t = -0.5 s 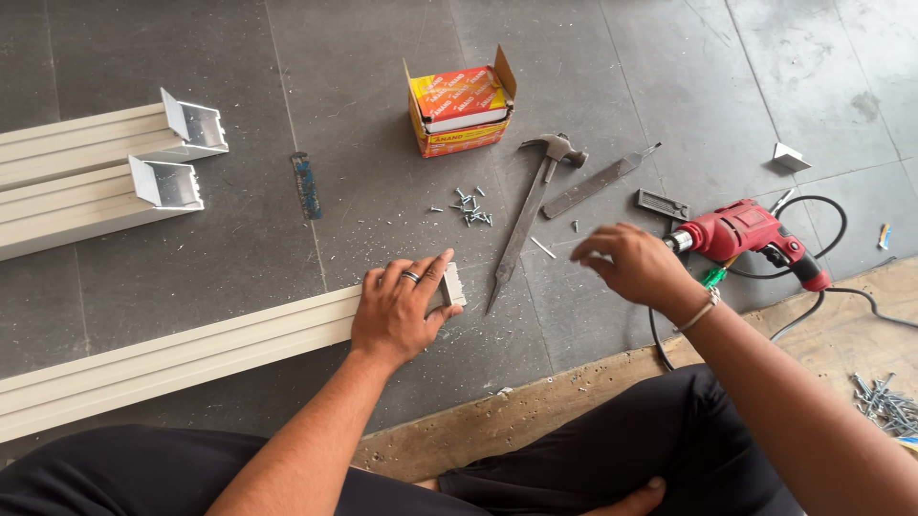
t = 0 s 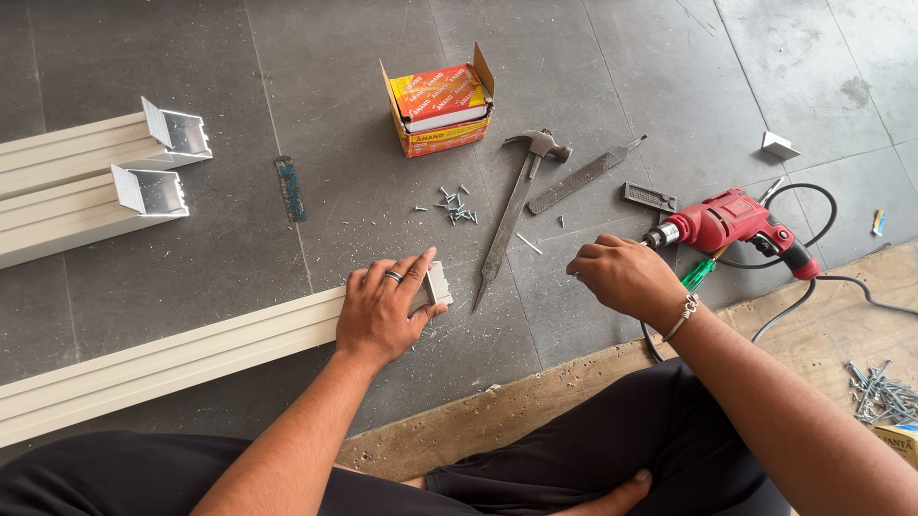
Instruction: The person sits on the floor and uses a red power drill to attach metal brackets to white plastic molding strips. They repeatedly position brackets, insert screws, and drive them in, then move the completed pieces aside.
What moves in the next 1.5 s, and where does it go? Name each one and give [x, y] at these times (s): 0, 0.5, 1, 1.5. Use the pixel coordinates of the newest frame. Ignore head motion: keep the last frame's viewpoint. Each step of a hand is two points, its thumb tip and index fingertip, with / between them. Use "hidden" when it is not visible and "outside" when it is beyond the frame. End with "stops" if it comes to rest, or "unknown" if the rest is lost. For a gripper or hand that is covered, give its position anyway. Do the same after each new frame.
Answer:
right hand: [577, 278]/[574, 272] [584, 277]/[571, 266] [587, 281]/[577, 277] [602, 263]/[581, 236]

